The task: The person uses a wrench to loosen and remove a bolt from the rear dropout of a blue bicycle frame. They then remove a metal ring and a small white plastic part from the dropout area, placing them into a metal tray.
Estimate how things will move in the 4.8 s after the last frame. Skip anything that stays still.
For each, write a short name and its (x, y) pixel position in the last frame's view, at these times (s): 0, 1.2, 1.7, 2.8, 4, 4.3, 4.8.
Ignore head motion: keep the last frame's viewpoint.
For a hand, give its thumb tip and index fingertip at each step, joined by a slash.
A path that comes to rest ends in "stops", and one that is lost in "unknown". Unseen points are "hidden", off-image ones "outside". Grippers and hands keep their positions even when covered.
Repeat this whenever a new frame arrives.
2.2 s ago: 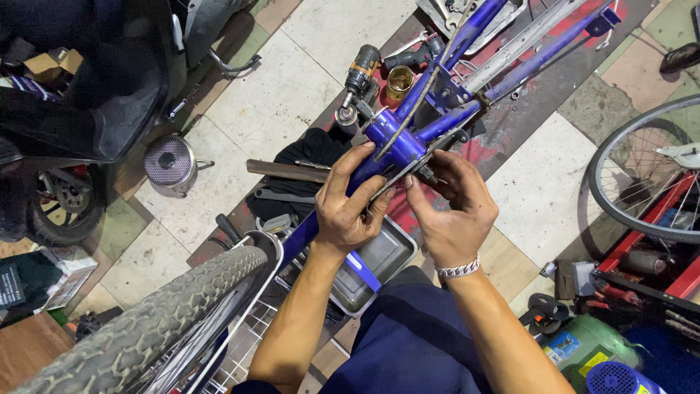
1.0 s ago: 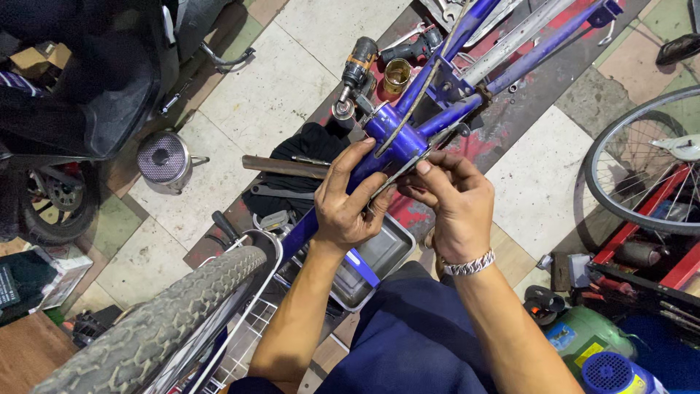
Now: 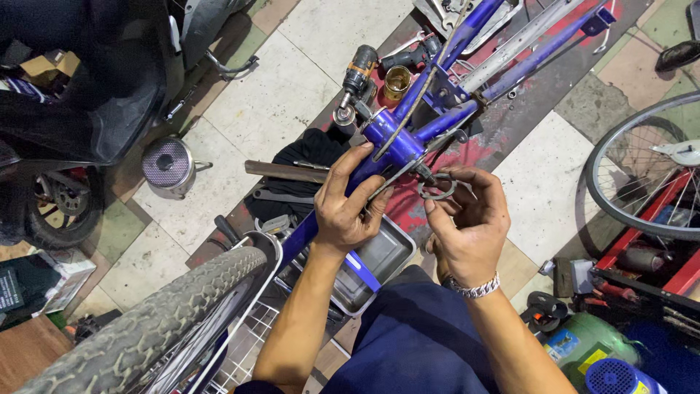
metal lock ring: (436, 187) (417, 166) stops
right hand: (430, 203)/(455, 176) (406, 181)/(434, 151) (409, 179)/(436, 150) (406, 179)/(433, 151) (406, 177)/(433, 150) (414, 172)/(430, 154) (421, 164)/(437, 151)

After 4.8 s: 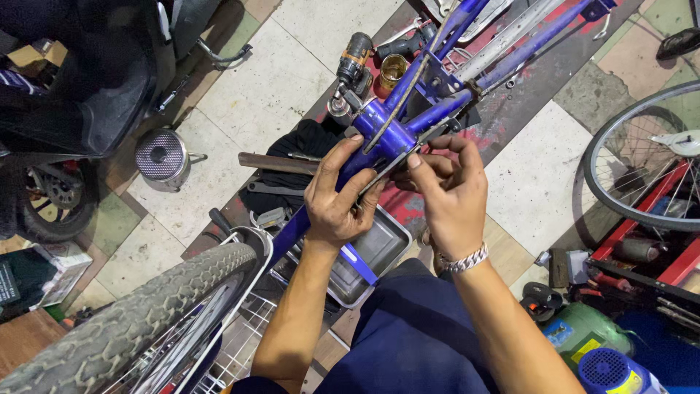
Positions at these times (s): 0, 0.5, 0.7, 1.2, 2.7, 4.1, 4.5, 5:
left hand: (385, 178)/(372, 169) (387, 179)/(375, 170) (388, 180)/(375, 171) (389, 177)/(378, 169) (422, 169)/(400, 159) (421, 169)/(398, 166) (423, 172)/(400, 166) (416, 174)/(402, 165)
right hand: (415, 158)/(432, 145) (402, 172)/(427, 152) (401, 175)/(438, 168) (436, 145)/(404, 178) (439, 139)/(406, 184) (436, 136)/(416, 175) (437, 146)/(410, 177) (424, 165)/(433, 153)

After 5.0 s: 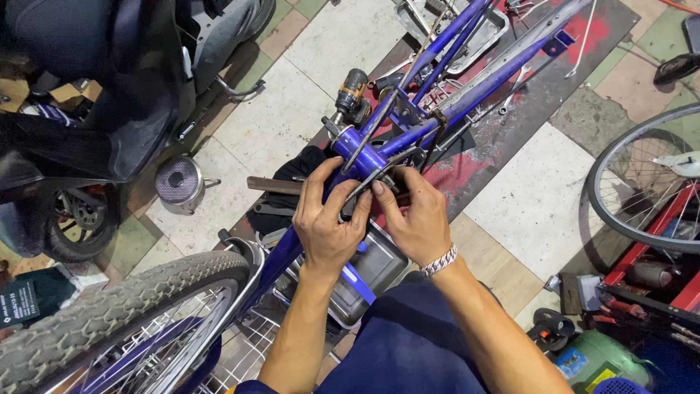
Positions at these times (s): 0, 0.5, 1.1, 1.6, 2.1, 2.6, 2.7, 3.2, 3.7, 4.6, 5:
metal lock ring: (384, 175) (379, 177) (376, 192) (373, 205) (359, 200) (355, 192) (354, 189) stops
left hand: (369, 190)/(356, 182) (365, 195)/(349, 179) (324, 237)/(311, 238) (379, 229)/(362, 226) (369, 198)/(352, 207) (366, 183)/(343, 201) (366, 179)/(343, 198) (360, 180)/(342, 194) (355, 186)/(349, 190) (367, 172)/(343, 191) (357, 187)/(350, 191)
right hand: (376, 183)/(388, 173) (373, 190)/(384, 179) (351, 212)/(358, 194) (400, 160)/(390, 142) (306, 158)/(284, 156) (310, 148)/(288, 149) (310, 146)/(287, 146) (311, 144)/(291, 144) stops

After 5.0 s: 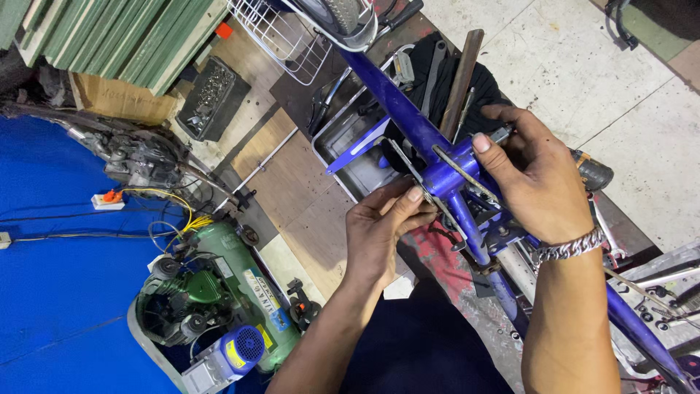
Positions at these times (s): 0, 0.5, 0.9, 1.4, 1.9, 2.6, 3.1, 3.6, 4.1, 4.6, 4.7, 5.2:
metal lock ring: (421, 190) (421, 191) (422, 190) (422, 190) (422, 190) (423, 189) (424, 185) (421, 184) (421, 184) (425, 184) (426, 186) (370, 224)
left hand: (414, 192)/(416, 181) (425, 204)/(412, 176) (434, 204)/(423, 187) (426, 201)/(417, 190) (428, 204)/(413, 174) (430, 200)/(417, 187) (427, 198)/(415, 169) (424, 199)/(413, 172) (423, 196)/(415, 171) (424, 192)/(420, 170) (422, 195)/(415, 174) (349, 244)/(361, 200)

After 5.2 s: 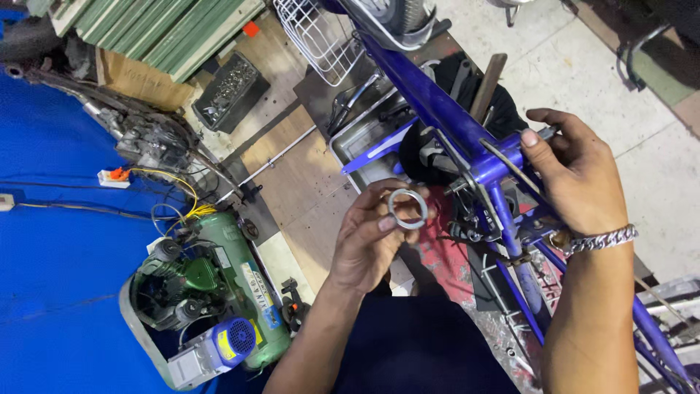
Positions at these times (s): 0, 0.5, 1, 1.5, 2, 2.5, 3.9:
metal lock ring: (408, 208) (418, 240) (416, 239) (436, 194) (457, 181) (455, 179) (462, 185)
left hand: (391, 222)/(403, 184) (398, 252)/(414, 212) (404, 245)/(404, 227) (427, 198)/(426, 188) (459, 196)/(449, 168) (453, 185)/(448, 170) (465, 205)/(459, 183)

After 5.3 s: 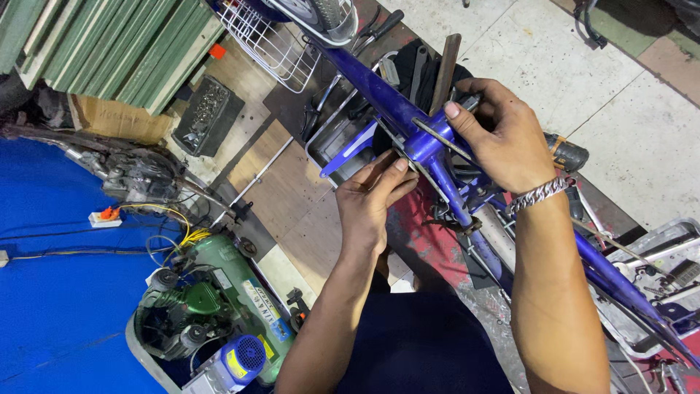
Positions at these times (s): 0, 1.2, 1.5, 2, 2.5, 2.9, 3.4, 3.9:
left hand: (400, 163)/(397, 152) (413, 172)/(394, 147) (409, 170)/(394, 146) (406, 169)/(395, 148) (400, 164)/(397, 151) (413, 176)/(394, 148) (419, 175)/(399, 148) (401, 161)/(401, 151)

